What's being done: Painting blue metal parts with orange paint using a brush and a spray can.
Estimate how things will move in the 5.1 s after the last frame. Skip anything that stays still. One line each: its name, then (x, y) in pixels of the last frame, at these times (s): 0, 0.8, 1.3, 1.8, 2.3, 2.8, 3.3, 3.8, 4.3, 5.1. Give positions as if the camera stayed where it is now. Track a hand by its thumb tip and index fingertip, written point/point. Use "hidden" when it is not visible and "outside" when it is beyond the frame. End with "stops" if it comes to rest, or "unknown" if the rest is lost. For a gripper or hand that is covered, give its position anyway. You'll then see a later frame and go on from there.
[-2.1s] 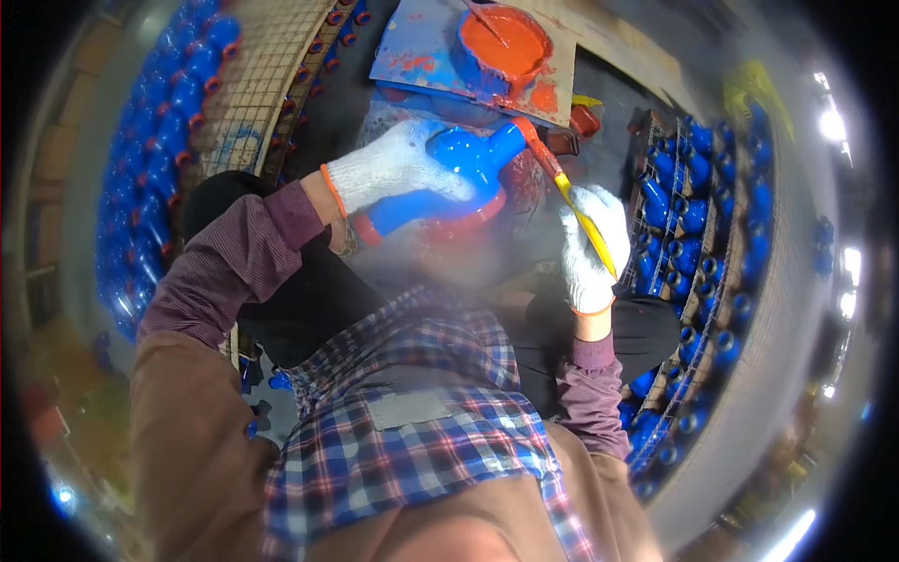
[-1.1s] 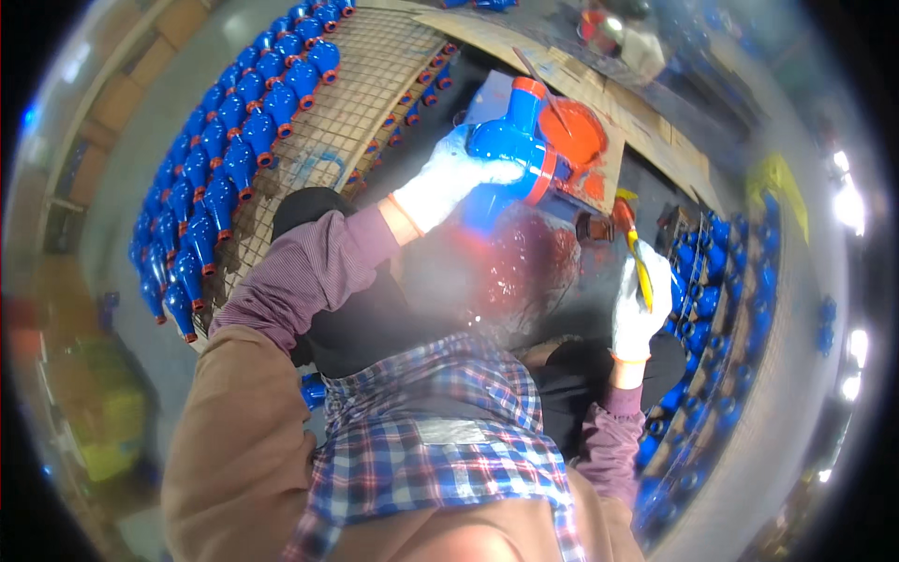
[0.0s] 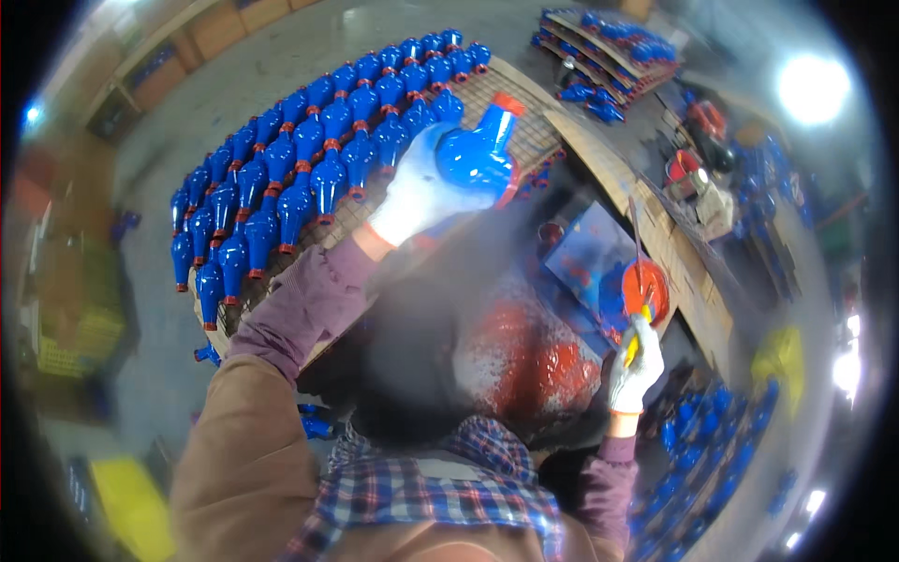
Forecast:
blue metal valve body with orange ends: (475, 159) (495, 116) (484, 104) (470, 102) hidden hidden hidden hidden hidden hidden
yellow-handled paintbrush: (643, 318) (664, 259) (701, 294) (734, 328) (699, 351) (728, 457) outside outside (766, 524) (796, 459)
left hand: (488, 194)/(459, 128) (507, 128)/(495, 116) (498, 112)/(470, 92) (480, 104)/(465, 88) (454, 238)/(452, 217) (440, 238)/(435, 219) (496, 218)/(491, 191) (649, 317)/(667, 294) (750, 479)/(762, 472) (746, 476)/(760, 465)
right hand: (632, 332)/(637, 314) (631, 276)/(635, 262) (651, 285)/(672, 270) (697, 346)/(723, 338) (667, 370)/(684, 343) (698, 456)/(706, 449) outside outside (753, 527)/(761, 520) (789, 456)/(791, 460)

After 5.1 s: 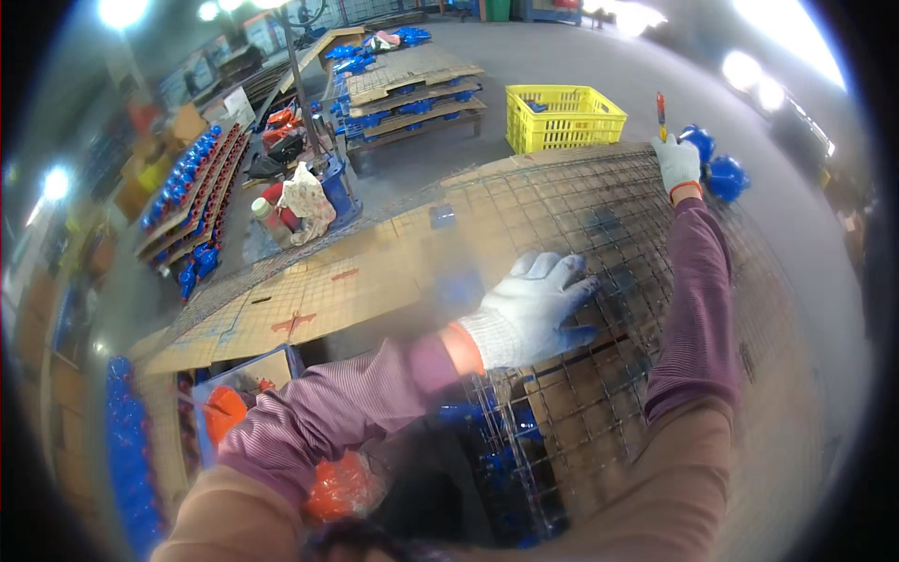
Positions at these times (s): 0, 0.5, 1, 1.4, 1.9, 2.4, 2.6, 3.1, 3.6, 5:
yellow-handled paintbrush: (663, 131) (669, 129) (682, 131) (659, 170) (611, 229) (714, 151) (709, 151) (745, 215) hidden (257, 554)
blue metal valve body: (697, 145) (697, 145) (702, 148) (683, 165) (652, 223) (641, 232) (641, 232) (641, 232) (641, 232) hidden
blue metal valve body: (726, 178) (726, 178) (726, 178) (726, 178) (726, 178) (726, 178) (733, 178) (734, 224) (737, 433) outside
left hand: (585, 334)/(590, 282) (581, 337)/(589, 280) (586, 336)/(590, 281) (582, 331)/(583, 271) (572, 313)/(569, 269) (576, 310)/(572, 263) (579, 311)/(575, 263) (576, 308)/(572, 264) (392, 466)/(392, 438) outside/(221, 559)
right hand: (651, 146)/(662, 140) (669, 149)/(661, 139) (681, 155)/(672, 138) (655, 197)/(650, 190) (597, 281)/(607, 267) (707, 171)/(703, 159) (702, 173)/(695, 158) (725, 252)/(729, 237) (777, 458)/(806, 456) outside/(250, 546)

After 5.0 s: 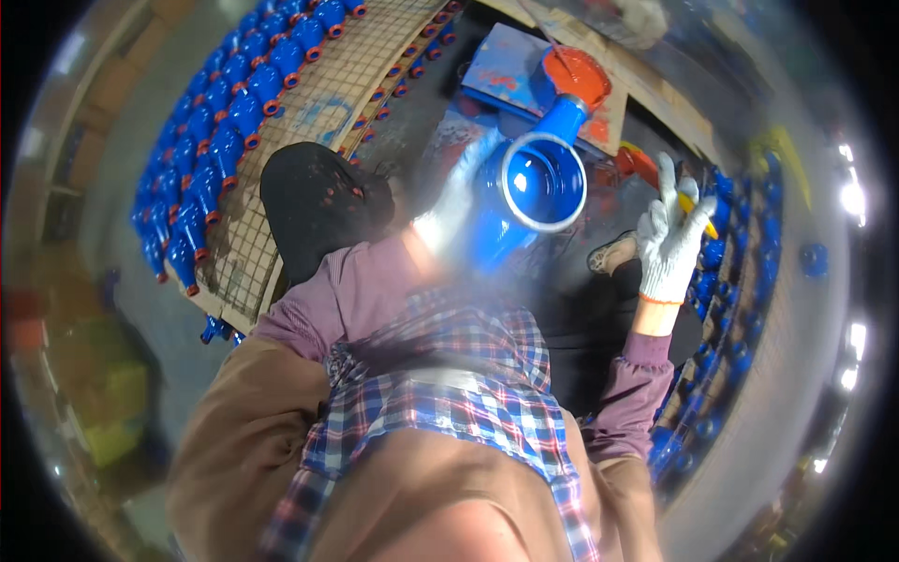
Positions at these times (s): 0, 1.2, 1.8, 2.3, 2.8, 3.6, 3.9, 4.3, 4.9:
yellow-handled paintbrush: (671, 191) (519, 258) (503, 228) (524, 212) (528, 207) hidden hidden hidden hidden
blue metal valve body: (531, 185) (499, 187) (495, 175) (502, 161) (500, 154) (494, 169) (494, 174) stops
silver spray can: hidden hidden hidden hidden (631, 333) (525, 265) (528, 257) (546, 276) (549, 298)
left hand: (486, 133)/(540, 160) (460, 147)/(530, 167) (453, 142)/(507, 169) (467, 137)/(523, 159) (466, 133)/(529, 147) (494, 155)/(510, 151) (478, 154)/(501, 152) (452, 139)/(496, 151) (453, 143)/(482, 148)
right hand: (714, 201)/(682, 182) (529, 256)/(522, 231) (559, 379)/(577, 372) (584, 351)/(603, 343) (659, 337)/(727, 314) (509, 260)/(535, 191) (511, 247)/(538, 179) (530, 266)/(565, 198) (538, 277)/(574, 213)

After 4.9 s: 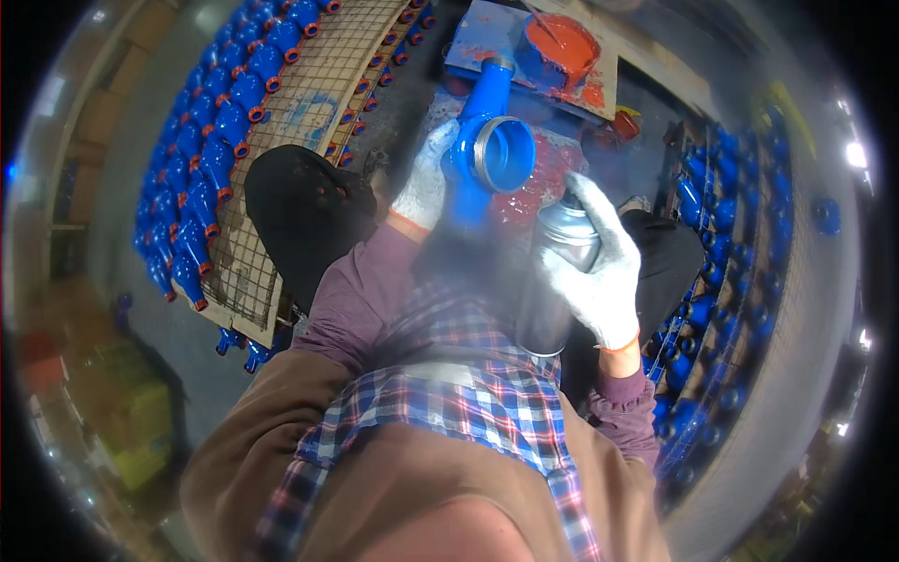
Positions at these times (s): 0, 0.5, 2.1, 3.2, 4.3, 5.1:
yellow-handled paintbrush: hidden hidden (501, 188) hidden (621, 77) (628, 148)
blue metal valve body: (486, 152) (469, 152) (470, 133) (483, 153) (466, 123) (517, 163)
silver spray can: (556, 274) (514, 246) hidden hidden hidden hidden
left hand: (439, 123)/(472, 125) (420, 117)/(481, 120) (412, 111)/(501, 113) (435, 115)/(515, 123) (444, 103)/(463, 101) (505, 165)/(546, 146)
right hand: (540, 253)/(571, 180) (496, 229)/(532, 152) (602, 329)/(623, 324) (555, 199)/(563, 183) (619, 69)/(617, 75) (643, 127)/(641, 146)

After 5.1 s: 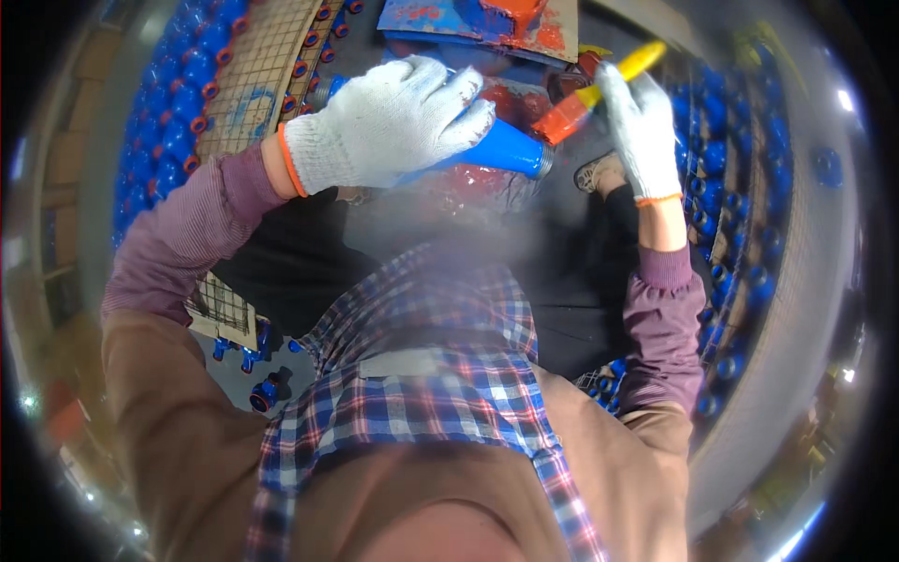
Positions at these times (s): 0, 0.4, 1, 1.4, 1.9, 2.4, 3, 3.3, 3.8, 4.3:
yellow-handled paintbrush: (590, 96) (572, 89) (577, 141) (585, 145) (578, 136) (618, 155) (647, 174) (646, 184) (599, 146) (656, 156)
blue metal valve body: (449, 133) (451, 136) (445, 140) (429, 181) (440, 173) (460, 161) (457, 161) (449, 145) (443, 154) (445, 104)
left hand: (437, 137)/(480, 109) (427, 136)/(480, 108) (424, 176)/(443, 107) (425, 150)/(450, 150) (410, 148)/(483, 162) (416, 141)/(463, 121) (452, 225)/(461, 112) (461, 186)/(452, 112) (448, 188)/(444, 119) (340, 84)/(436, 75)
right hand: (604, 69)/(607, 91) (575, 62)/(590, 71) (589, 145)/(595, 123) (596, 166)/(603, 146) (589, 153)/(586, 135) (627, 176)/(633, 159) (655, 199)/(664, 177) (655, 201)/(667, 179) (615, 168)/(628, 141) (685, 166)/(679, 147)

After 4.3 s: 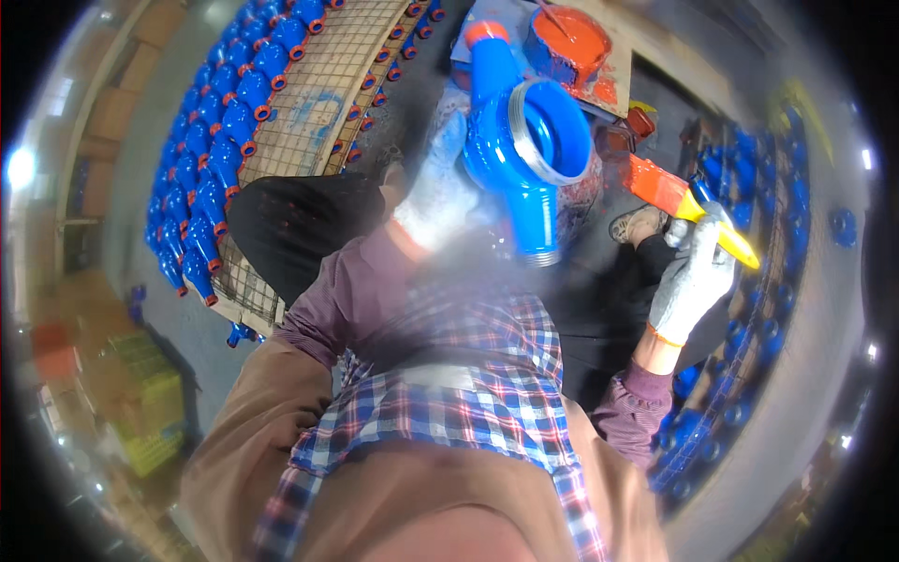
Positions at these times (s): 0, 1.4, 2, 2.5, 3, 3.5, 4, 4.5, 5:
yellow-handled paintbrush: (690, 209) (640, 86) (626, 129) (668, 180) (655, 149) (623, 201) (605, 204) (663, 91) (624, 116)
blue metal valve body: (520, 140) (460, 119) (552, 185) (556, 186) (553, 179) (538, 143) (527, 131) (532, 147) (524, 167)
left hand: (433, 103)/(513, 112) (447, 100)/(459, 90) (519, 222)/(547, 245) (520, 220)/(555, 229) (516, 206)/(548, 223) (553, 181)/(529, 112) (493, 86)/(532, 103) (529, 183)/(536, 113) (509, 191)/(543, 134)
right hand: (713, 220)/(710, 203) (648, 83)/(641, 87) (643, 106)/(631, 123) (688, 165)/(685, 152) (666, 140)/(669, 127) (616, 217)/(629, 203) (601, 237)/(603, 221) (675, 79)/(673, 81) (625, 105)/(630, 103)

